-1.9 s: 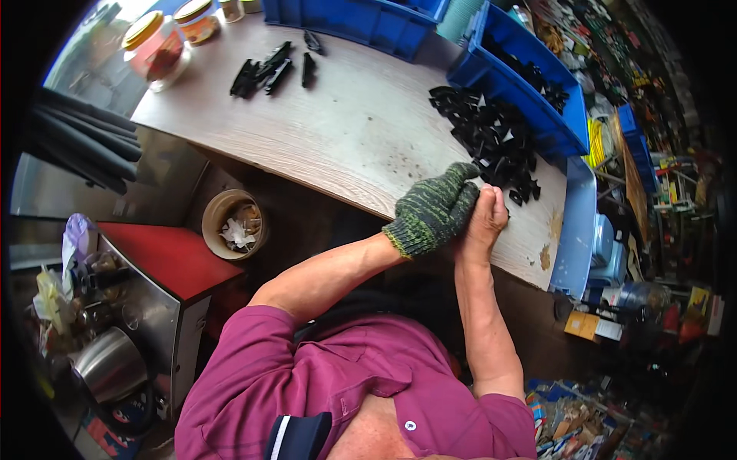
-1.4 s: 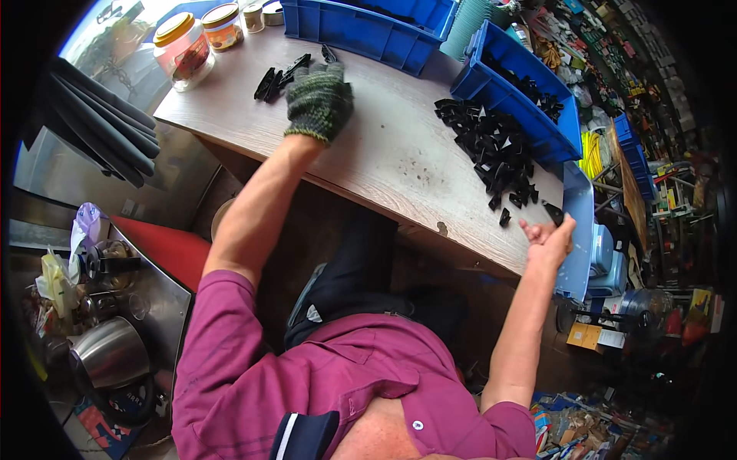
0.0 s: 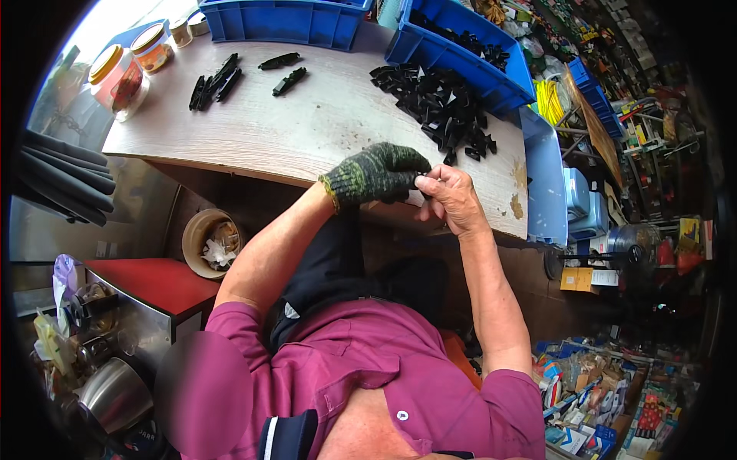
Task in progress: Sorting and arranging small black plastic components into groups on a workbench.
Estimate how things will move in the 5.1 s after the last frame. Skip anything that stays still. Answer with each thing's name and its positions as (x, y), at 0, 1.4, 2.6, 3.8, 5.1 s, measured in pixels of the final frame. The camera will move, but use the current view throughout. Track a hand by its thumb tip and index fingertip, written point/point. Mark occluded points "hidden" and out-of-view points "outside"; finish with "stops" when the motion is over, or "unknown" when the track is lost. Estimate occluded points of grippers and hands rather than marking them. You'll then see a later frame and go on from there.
long black plastic part: (289, 80) (318, 89) (461, 162) hidden hidden
long black plastic part: (280, 61) (280, 61) (280, 61) (370, 105) (420, 157)
left hand: (419, 183)/(425, 176) (312, 97)/(305, 94) (355, 99)/(350, 78) (364, 119)/(363, 101) (402, 161)/(402, 145)
right hand: (419, 180)/(424, 185) (429, 149)/(417, 170) (484, 158)/(477, 176) (470, 152)/(474, 159) (460, 158)/(446, 168)

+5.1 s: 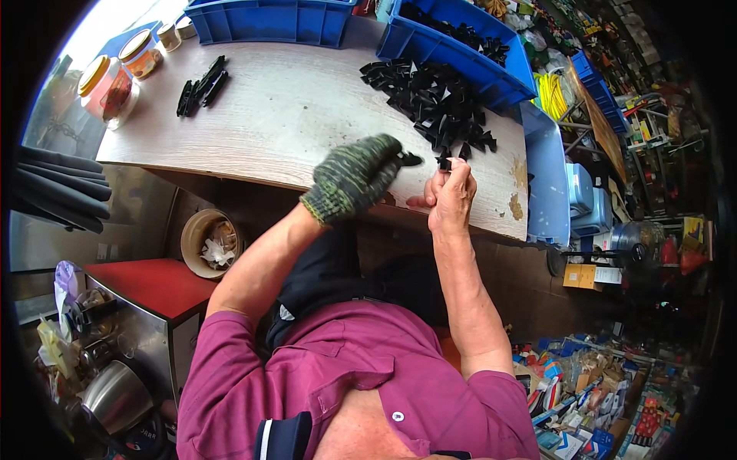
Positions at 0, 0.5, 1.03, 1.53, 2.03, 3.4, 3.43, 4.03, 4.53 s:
long black plastic part: (409, 160) (436, 172) (436, 181) hidden hidden hidden hidden hidden hidden
long black plastic part: hidden hidden hidden (231, 77) (261, 84) (277, 101) (277, 101) (397, 159) hidden
small black plastic clip: hidden hidden hidden hidden hidden (415, 171) (415, 171) (439, 163) hidden
left hand: (394, 162)/(394, 146) (427, 167)/(429, 152) (426, 184)/(424, 162) (236, 88)/(235, 70) (266, 86)/(246, 96) (410, 176)/(405, 160) (407, 174)/(401, 156) (386, 165)/(385, 152) (422, 169)/(418, 152)
right hand: (455, 158)/(441, 168) (452, 167)/(441, 176) (458, 167)/(451, 180) (538, 166)/(531, 174) (469, 148)/(474, 159) (427, 154)/(418, 170) (426, 155)/(417, 171) (451, 155)/(438, 171) (439, 162)/(430, 175)

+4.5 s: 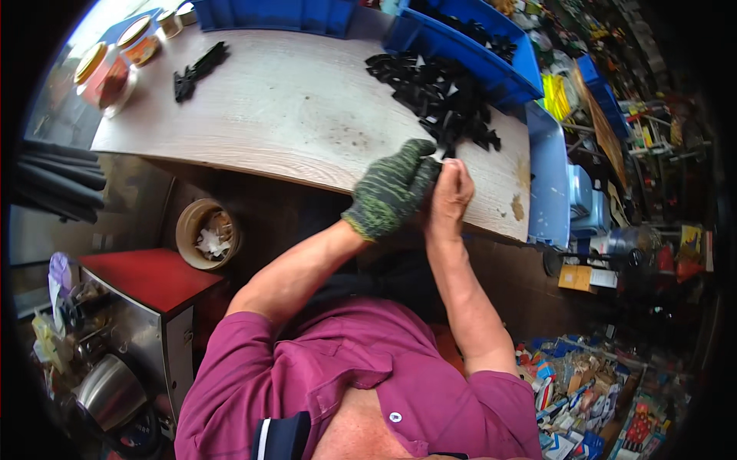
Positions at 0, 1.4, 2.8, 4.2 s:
small black plastic clip: hidden hidden (467, 166) (448, 165)
left hand: (432, 167)/(429, 149) (427, 181)/(433, 155) (454, 181)/(447, 156) (284, 82)/(300, 65)
right hand: (449, 161)/(439, 174) (453, 171)/(450, 185) (470, 156)/(467, 167) (458, 155)/(448, 176)

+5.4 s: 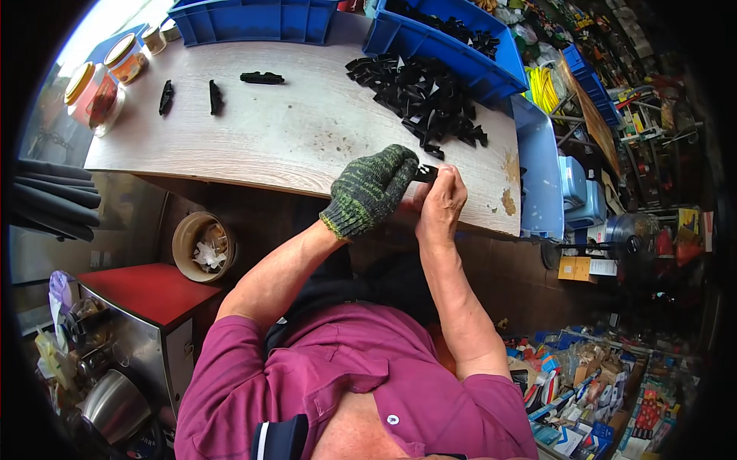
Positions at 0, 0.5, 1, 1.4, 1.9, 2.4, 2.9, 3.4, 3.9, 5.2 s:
long black plastic part: (424, 174) (425, 177) (524, 136) hidden hidden hidden hidden hidden hidden hidden
long black plastic part: (263, 78) (263, 78) (283, 76) (297, 87) (290, 93) (290, 93) (372, 141) (415, 169) (418, 174) (423, 173)
small black plastic clip: hidden hidden hidden hidden hidden (409, 167) (428, 161) (424, 163) (425, 167) hidden
left hand: (410, 169)/(411, 159) (393, 149)/(385, 128) (283, 95)/(282, 83) (287, 93)/(287, 86) (413, 174)/(408, 151) (374, 149)/(359, 111) (363, 147)/(363, 132) (401, 168)/(402, 157) (403, 166)/(404, 152) (413, 176)/(409, 166)
right hand: (444, 167)/(430, 178) (446, 164)/(437, 181) (493, 144)/(494, 149) (424, 152)/(434, 150) (414, 154)/(411, 163) (420, 150)/(410, 168) (440, 150)/(429, 172) (437, 157)/(425, 169) (438, 161)/(425, 174) (436, 165)/(429, 176)

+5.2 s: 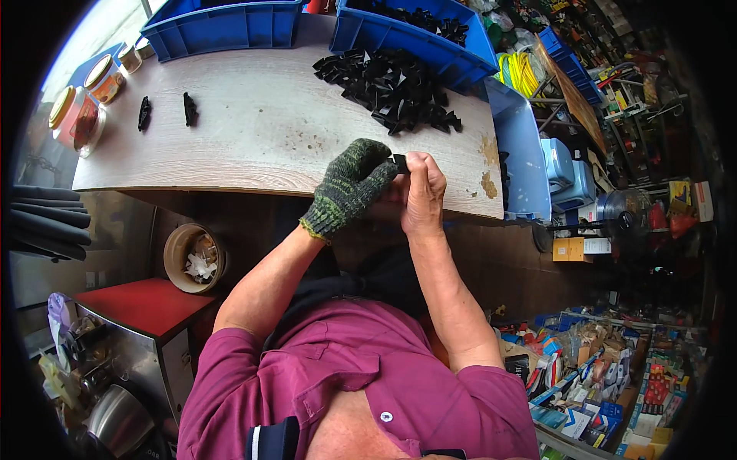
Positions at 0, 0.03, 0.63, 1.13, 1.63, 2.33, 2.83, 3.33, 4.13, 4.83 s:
long black plastic part: (190, 109) (190, 109) (190, 109) (190, 109) (190, 109) (190, 109) (218, 101) (277, 117) (403, 165) (422, 168)
left hand: (389, 168)/(385, 158) (389, 169)/(385, 159) (386, 157)/(386, 148) (396, 134)/(401, 123) (416, 157)/(417, 126) (263, 100)/(245, 84) (224, 99)/(213, 92) (318, 117)/(319, 97) (388, 163)/(388, 157) (412, 166)/(412, 148)
right hand: (412, 154)/(406, 166) (410, 155)/(405, 164) (400, 163)/(402, 153) (484, 142)/(478, 148) (422, 142)/(417, 149) (427, 144)/(415, 163) (432, 144)/(420, 165) (435, 144)/(425, 169) (438, 151)/(420, 162) (435, 159)/(425, 171)

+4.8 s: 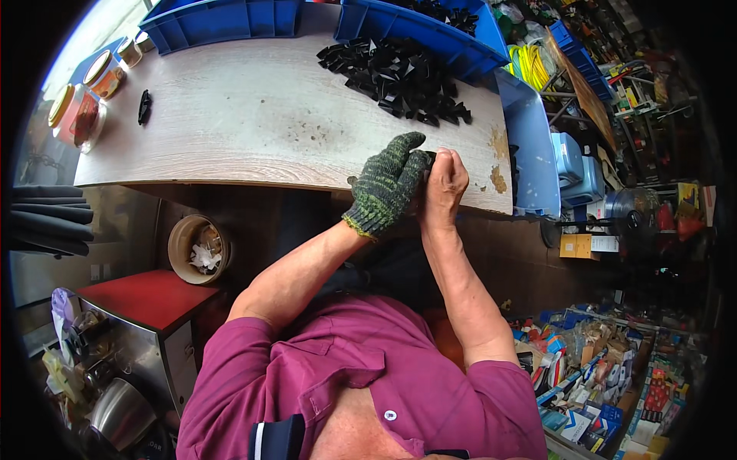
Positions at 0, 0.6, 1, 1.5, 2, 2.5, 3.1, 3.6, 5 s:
long black plastic part: (427, 160) (425, 158) (422, 160) (452, 136) hidden hidden hidden hidden hidden
long black plastic part: (144, 107) (144, 107) (144, 107) (176, 100) (215, 96) (259, 94) (245, 104) (245, 104) (391, 151)
left hand: (417, 158)/(417, 139) (420, 166)/(419, 144) (362, 139)/(348, 112) (137, 105)/(134, 97) (184, 102)/(186, 90) (254, 100)/(252, 89) (378, 146)/(388, 125) (374, 130)/(372, 113) (381, 156)/(382, 139)
right hand: (441, 150)/(430, 163) (439, 151)/(433, 167) (447, 147)/(437, 165) (477, 123)/(468, 141) (456, 115)/(458, 119) (423, 122)/(427, 124) (396, 140)/(393, 145) (384, 136)/(378, 139) (411, 137)/(401, 153)

